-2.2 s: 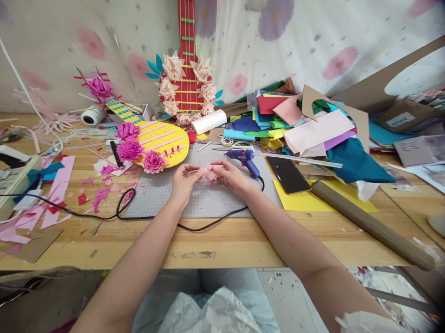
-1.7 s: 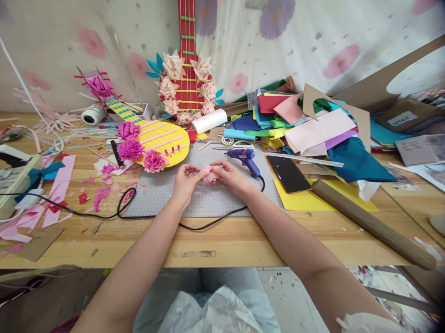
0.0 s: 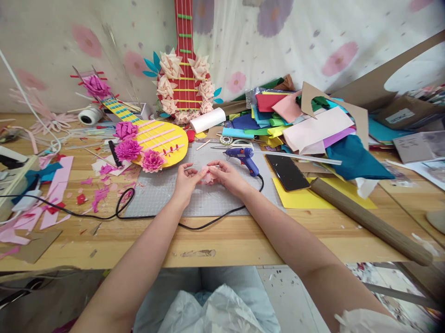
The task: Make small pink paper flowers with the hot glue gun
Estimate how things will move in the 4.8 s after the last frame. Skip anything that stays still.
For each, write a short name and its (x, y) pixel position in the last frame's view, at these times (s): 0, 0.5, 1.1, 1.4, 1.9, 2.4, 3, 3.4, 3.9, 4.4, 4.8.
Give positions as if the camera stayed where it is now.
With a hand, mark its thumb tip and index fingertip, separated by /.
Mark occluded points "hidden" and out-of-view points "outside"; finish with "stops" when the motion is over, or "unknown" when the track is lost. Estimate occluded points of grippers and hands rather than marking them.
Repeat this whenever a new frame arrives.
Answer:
small pink paper flower: (207, 177) (206, 177) (206, 176) (205, 175) (206, 173) (204, 163) stops
pink paper petal: (207, 182) (207, 182) (207, 182) (207, 182) (207, 182) (207, 182) (207, 182) (207, 182) (207, 182) (199, 172) (198, 170)
left hand: (207, 169)/(193, 165) (205, 166)/(194, 164) (205, 165)/(195, 164) (200, 161)/(196, 164) (204, 167)/(198, 164) (198, 159)/(195, 158) (191, 168)/(191, 160) (207, 182)/(206, 173) (203, 183)/(209, 177) (203, 173)/(199, 169) (201, 170)/(196, 170)
right hand: (209, 168)/(208, 166) (209, 168)/(209, 166) (208, 168)/(209, 166) (207, 170)/(208, 168) (211, 168)/(211, 165) (220, 173)/(218, 167) (219, 176)/(215, 173) (228, 178)/(226, 178) (248, 186)/(251, 185) (237, 166)/(243, 164) (236, 161)/(238, 164)

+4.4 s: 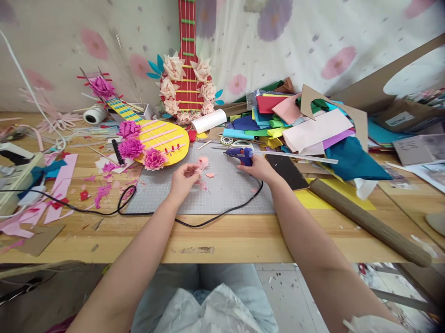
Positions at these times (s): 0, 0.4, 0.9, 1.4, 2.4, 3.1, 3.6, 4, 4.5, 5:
small pink paper flower: (203, 163) (203, 163) (203, 163) (203, 163) (203, 163) (203, 163) (201, 163) (201, 163) (213, 174) (213, 175)
blue hot glue gun: (242, 154) (247, 151) (227, 168) (227, 168) (231, 163) (240, 153) stops
pink paper petal: (199, 171) (198, 169) (198, 170) (198, 169) (199, 167) (192, 166) (191, 166) (191, 164) (204, 173) (205, 174)
left hand: (203, 172)/(199, 168) (201, 168)/(197, 169) (201, 167)/(196, 169) (201, 168)/(196, 169) (204, 169)/(200, 170) (194, 163)/(190, 165) (190, 161)/(189, 163) (194, 163)/(189, 162) (205, 173)/(191, 154) (205, 172)/(189, 156)
right hand: (237, 166)/(242, 164) (236, 160)/(238, 164) (220, 175)/(220, 172) (219, 176)/(217, 172) (222, 169)/(224, 170) (240, 170)/(251, 165) (204, 159)/(210, 154) (204, 159)/(206, 153) (214, 170)/(213, 162) (214, 171)/(214, 164)

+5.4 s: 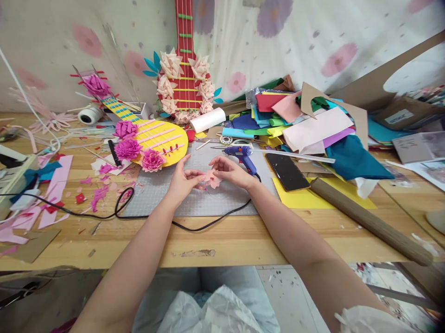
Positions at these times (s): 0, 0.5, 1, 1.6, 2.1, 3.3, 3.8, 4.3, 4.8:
small pink paper flower: (212, 179) (212, 179) (211, 179) (211, 179) (212, 180) (212, 174) (212, 179) (200, 165) (199, 165)
left hand: (207, 176)/(190, 155) (207, 177)/(192, 156) (203, 174)/(194, 155) (206, 178)/(201, 156) (205, 178)/(202, 154) (199, 184)/(196, 157) (206, 170)/(200, 159) (194, 162)/(183, 156) (187, 169)/(185, 158)
right hand: (212, 175)/(212, 166) (212, 174)/(211, 166) (212, 174)/(211, 165) (211, 172)/(210, 164) (211, 172)/(211, 164) (213, 167)/(214, 160) (212, 173)/(211, 164) (215, 166)/(216, 158) (238, 178)/(243, 180)

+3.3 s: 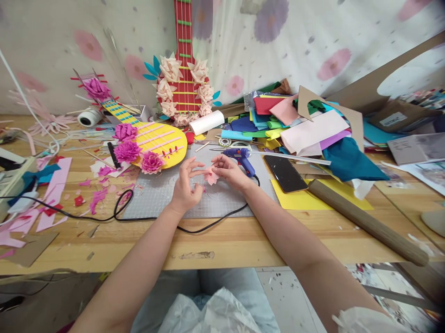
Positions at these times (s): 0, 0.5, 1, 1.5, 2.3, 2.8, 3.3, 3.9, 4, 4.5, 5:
small pink paper flower: (211, 176) (211, 181) (199, 167) (198, 167) (196, 174) (193, 177) (183, 179) (189, 178) (193, 178) (190, 172) (195, 171)
left hand: (198, 186)/(195, 159) (205, 172)/(199, 161) (193, 164)/(182, 158) (186, 171)/(185, 160) (203, 189)/(202, 188) (192, 174)/(194, 165) (176, 164)/(175, 162) (184, 175)/(181, 165) (186, 174)/(182, 165) (179, 165)/(177, 161) (172, 158)/(176, 164)
right hand: (212, 169)/(213, 162) (211, 174)/(210, 166) (214, 168)/(215, 160) (237, 180)/(242, 182) (235, 167)/(241, 165) (239, 169)/(252, 165) (203, 188)/(198, 182) (204, 187)/(194, 185) (203, 184)/(197, 179) (193, 175)/(188, 162) (204, 173)/(193, 158)

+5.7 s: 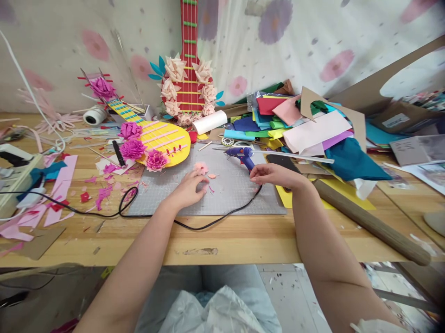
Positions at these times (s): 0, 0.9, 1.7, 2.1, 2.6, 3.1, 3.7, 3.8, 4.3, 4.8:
blue hot glue gun: (242, 154) (242, 154) (242, 154) (242, 154) (242, 155) (231, 164) (227, 167) stops
pink paper petal: (205, 189) (205, 184) (207, 175) (206, 175) (193, 172) (196, 172) stops
left hand: (206, 189)/(209, 185) (204, 186)/(205, 169) (209, 177)/(202, 169) (208, 175)/(203, 171) (198, 169)/(187, 166) stops
right hand: (250, 182)/(251, 181) (212, 187)/(208, 179) (207, 180)/(209, 172) (213, 176)/(214, 169) (238, 164)/(244, 162) (224, 172)/(228, 174) (219, 176)/(219, 174) stops

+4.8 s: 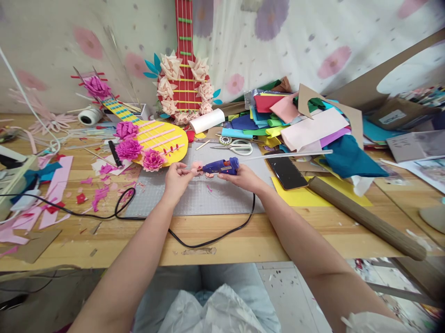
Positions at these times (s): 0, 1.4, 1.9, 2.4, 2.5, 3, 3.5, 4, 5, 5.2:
small pink paper flower: (197, 167) (197, 167) (203, 166) (207, 170) stops
blue hot glue gun: (224, 166) (239, 154) stops
pink paper petal: (195, 171) (188, 166) (188, 163) (200, 170) (201, 170) hidden hidden hidden hidden hidden
left hand: (197, 169)/(186, 167) (189, 161)/(182, 162) (187, 161)/(185, 163) (203, 170)/(197, 169) (204, 170)/(197, 171) (206, 172)/(195, 169) (205, 171)/(189, 168) (204, 171)/(189, 167) (202, 172)/(201, 171) (201, 172)/(202, 171)
right hand: (217, 176)/(215, 171) (203, 162)/(203, 157) (207, 162)/(208, 156) (210, 164)/(214, 158) stops

